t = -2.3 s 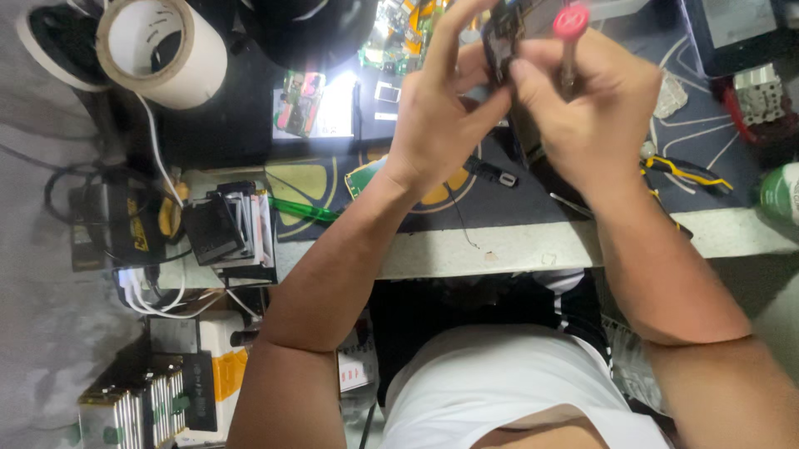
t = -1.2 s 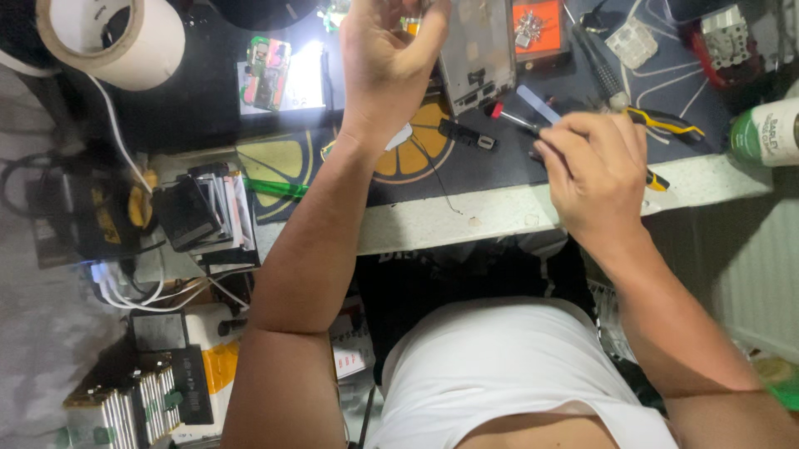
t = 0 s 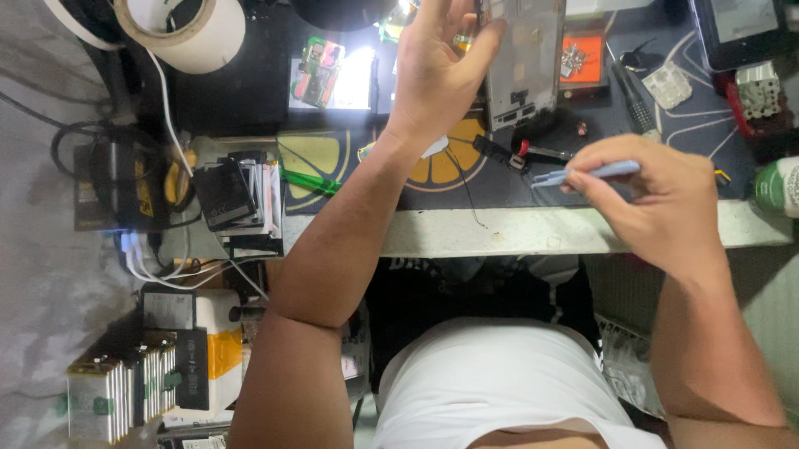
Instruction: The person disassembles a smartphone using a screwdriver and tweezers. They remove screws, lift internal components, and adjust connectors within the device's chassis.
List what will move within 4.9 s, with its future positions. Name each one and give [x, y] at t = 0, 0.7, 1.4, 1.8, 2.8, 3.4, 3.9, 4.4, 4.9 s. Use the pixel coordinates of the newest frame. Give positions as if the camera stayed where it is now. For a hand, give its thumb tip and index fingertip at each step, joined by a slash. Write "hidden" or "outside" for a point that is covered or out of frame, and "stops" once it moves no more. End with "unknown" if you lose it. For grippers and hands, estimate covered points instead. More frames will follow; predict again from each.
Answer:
blue curved tweezers: [597, 172] [583, 38] [572, 28] [563, 35] [590, 38] [585, 44] [560, 34] [564, 28] [558, 26]
left hand: [493, 32]/outside [510, 42]/outside [516, 42]/outside [519, 40]/outside [515, 41]/outside [511, 44]/outside [515, 43]/outside [521, 44]/outside [523, 53]/outside
right hand: [579, 169]/[582, 163] [600, 56]/[601, 39] [592, 53]/[590, 32] [583, 53]/[579, 48] [595, 50]/[597, 38] [588, 54]/[589, 43] [581, 57]/[578, 39] [576, 45]/[576, 28] [560, 34]/[571, 41]

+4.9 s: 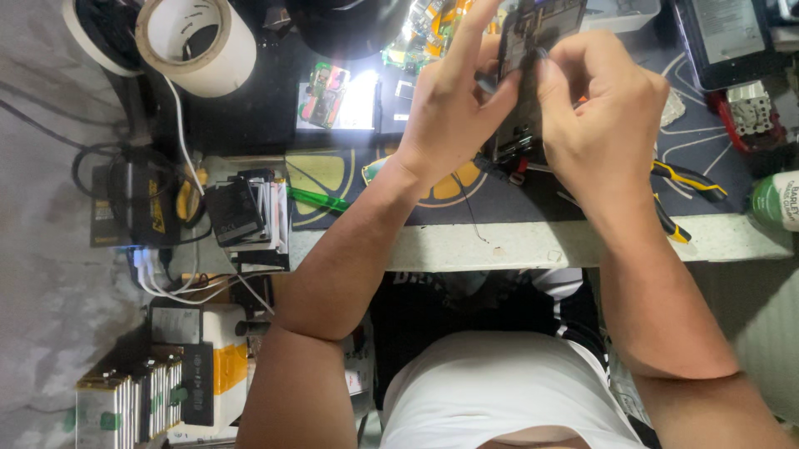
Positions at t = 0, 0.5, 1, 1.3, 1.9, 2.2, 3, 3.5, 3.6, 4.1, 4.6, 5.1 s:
blue curved tweezers: [543, 54] [544, 53] [550, 62] [544, 62] [540, 52] [542, 49] [557, 60] [563, 70] [557, 73] [557, 76] [563, 62] [557, 55]
left hand: [514, 78]/outside [514, 80]/outside [509, 78]/outside [508, 78]/outside [513, 74]/outside [511, 74]/outside [509, 77]/outside [511, 75]/[506, 13] [509, 76]/[507, 6] [509, 77]/[510, 12] [505, 77]/[507, 7] [506, 80]/[505, 3]
right hand: [545, 61]/[555, 67] [557, 60]/[559, 68] [558, 75]/[564, 75] [551, 73]/[555, 71] [555, 59]/[556, 58] [556, 57]/[556, 58] [562, 61]/[558, 58] [556, 67]/[559, 55] [552, 70]/[555, 55] [551, 79]/[554, 70] [532, 61]/[541, 62] [534, 60]/[538, 68]

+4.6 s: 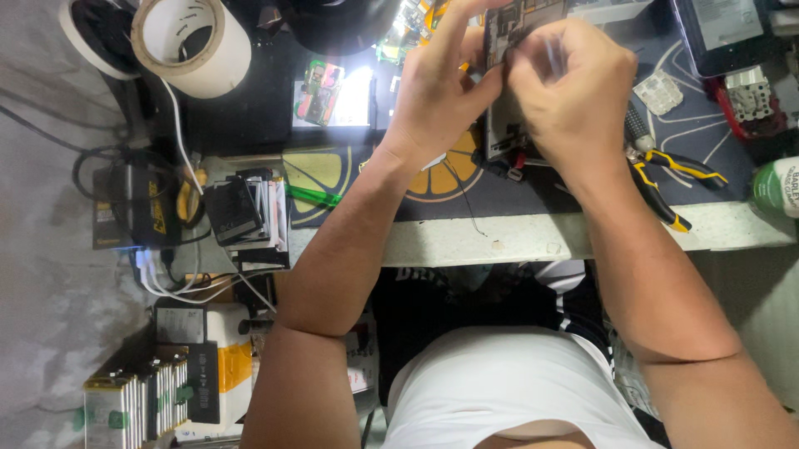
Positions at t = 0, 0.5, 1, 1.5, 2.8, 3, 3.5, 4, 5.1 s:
opened smartphone chassis: [512, 69] [508, 67] [506, 71] [515, 79] [511, 82] [508, 81] [501, 81] [509, 95] [506, 77]
blue curved tweezers: [554, 54] [549, 46] [555, 54] [577, 123] [528, 74] [547, 79] [537, 56] hidden [563, 55]
left hand: [497, 70]/outside [498, 72]/outside [497, 62]/outside [495, 71]/[485, 8] [496, 69]/[489, 2] [493, 66]/outside [488, 71]/[480, 5] [484, 66]/[468, 88] [485, 49]/[496, 6]
right hand: [524, 53]/[533, 54] [526, 52]/[530, 60] [524, 55]/[527, 62] [576, 133]/[565, 102] [540, 85]/[535, 75] [539, 82]/[542, 73] [515, 69]/[520, 70] unknown

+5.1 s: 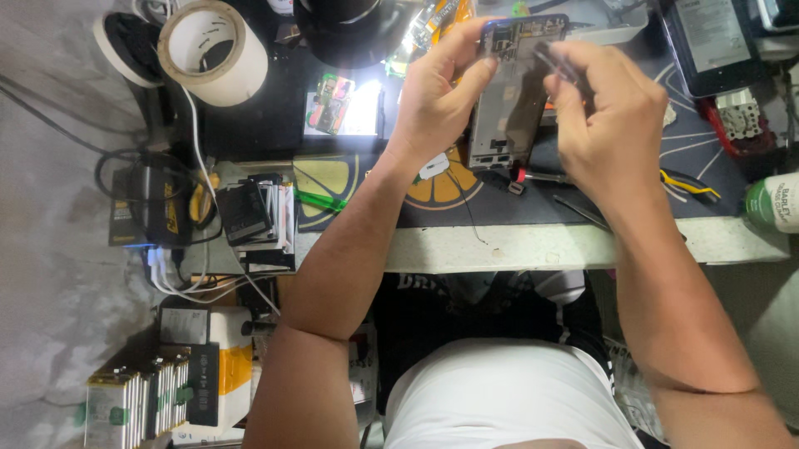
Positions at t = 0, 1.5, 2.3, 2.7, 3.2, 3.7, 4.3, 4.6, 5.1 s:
opened smartphone chassis: [512, 92] [500, 106] [514, 107] [512, 109] [511, 116] [510, 122] [507, 127] [504, 124] [509, 116]
blue curved tweezers: [564, 70] [551, 65] [597, 13] [595, 16] [596, 20] [603, 31] [602, 40] [599, 37] [558, 72]
left hand: [492, 66]/[502, 27] [502, 64]/[501, 58] [504, 68]/[510, 48] [506, 66]/[511, 51] [508, 74]/[514, 53] [511, 79]/[520, 50] [512, 90]/[512, 78] [508, 88]/[505, 79] [513, 83]/[510, 23]
right hand: [564, 81]/[557, 59] [541, 54]/[544, 35] [543, 25]/[549, 25] [540, 20]/[552, 18] [542, 26]/[551, 24] [547, 30]/[560, 34] [540, 42]/[550, 46] [544, 37]/[556, 38] [561, 81]/[566, 72]

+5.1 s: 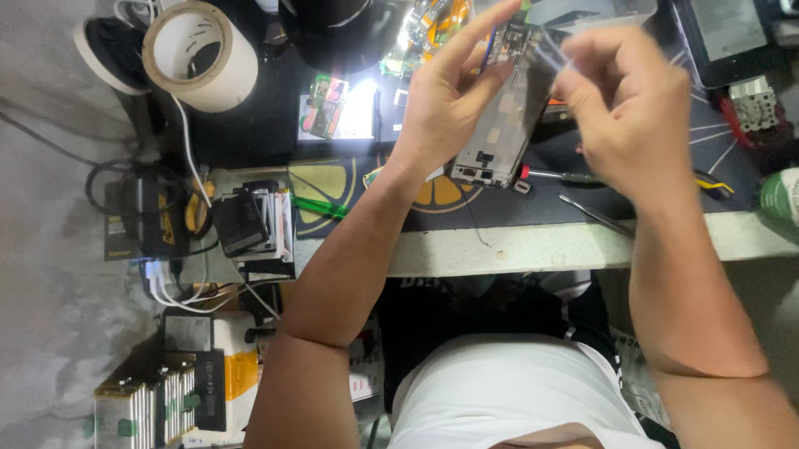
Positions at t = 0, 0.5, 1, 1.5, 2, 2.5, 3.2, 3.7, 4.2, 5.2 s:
blue curved tweezers: [558, 57] [540, 83] [536, 80] [529, 84] [527, 83] [524, 85] [522, 88] [517, 80] [561, 82] [545, 103]
left hand: [511, 70]/[507, 6] [506, 66]/[507, 8] [510, 68]/[511, 7] [505, 69]/[508, 6] [508, 68]/[508, 9] [503, 67]/[504, 14] [506, 70]/[506, 10] [502, 67]/[501, 10] [496, 70]/[498, 11] [495, 78]/[500, 20]
right hand: [562, 68]/[567, 58] [547, 95]/[557, 89] [541, 92]/[554, 88] [539, 97]/[549, 90] [534, 94]/[546, 91] [528, 98]/[544, 97] [532, 101]/[538, 98] [529, 97]/[538, 94] [552, 88]/[569, 89] [533, 105]/[550, 102]

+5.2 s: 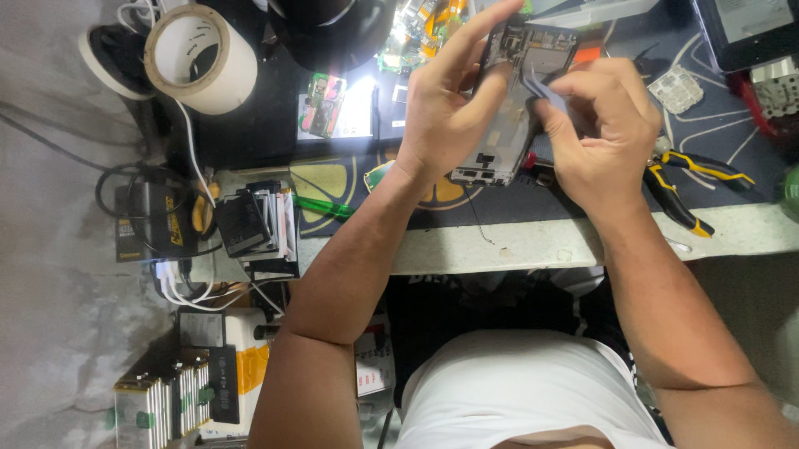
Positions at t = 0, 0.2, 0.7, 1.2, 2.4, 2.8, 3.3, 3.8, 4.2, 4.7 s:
opened smartphone chassis: [512, 106] [507, 110] [518, 104] [518, 111] [510, 140] [511, 144] [513, 143] [527, 144] [538, 144] [535, 147]
blue curved tweezers: [552, 97] [548, 102] [548, 84] [572, 58] [581, 51] [582, 51] [583, 52] [589, 55] [641, 80] [598, 173]
left hand: [500, 72]/[504, 13] [499, 73]/[504, 13] [504, 72]/[507, 9] [511, 78]/[520, 19] [516, 91]/[536, 41] [517, 92]/[536, 45] [518, 93]/[536, 37] [539, 106]/[547, 36] [543, 109]/[543, 48] [530, 123]/[526, 54]
right hand: [540, 100]/[557, 95] [537, 109]/[552, 99] [552, 97]/[564, 90] [603, 73]/[586, 61] [585, 60]/[565, 53] [581, 59]/[566, 56] [584, 60]/[568, 54] [605, 61]/[594, 52] [642, 97]/[642, 80] [604, 184]/[612, 169]

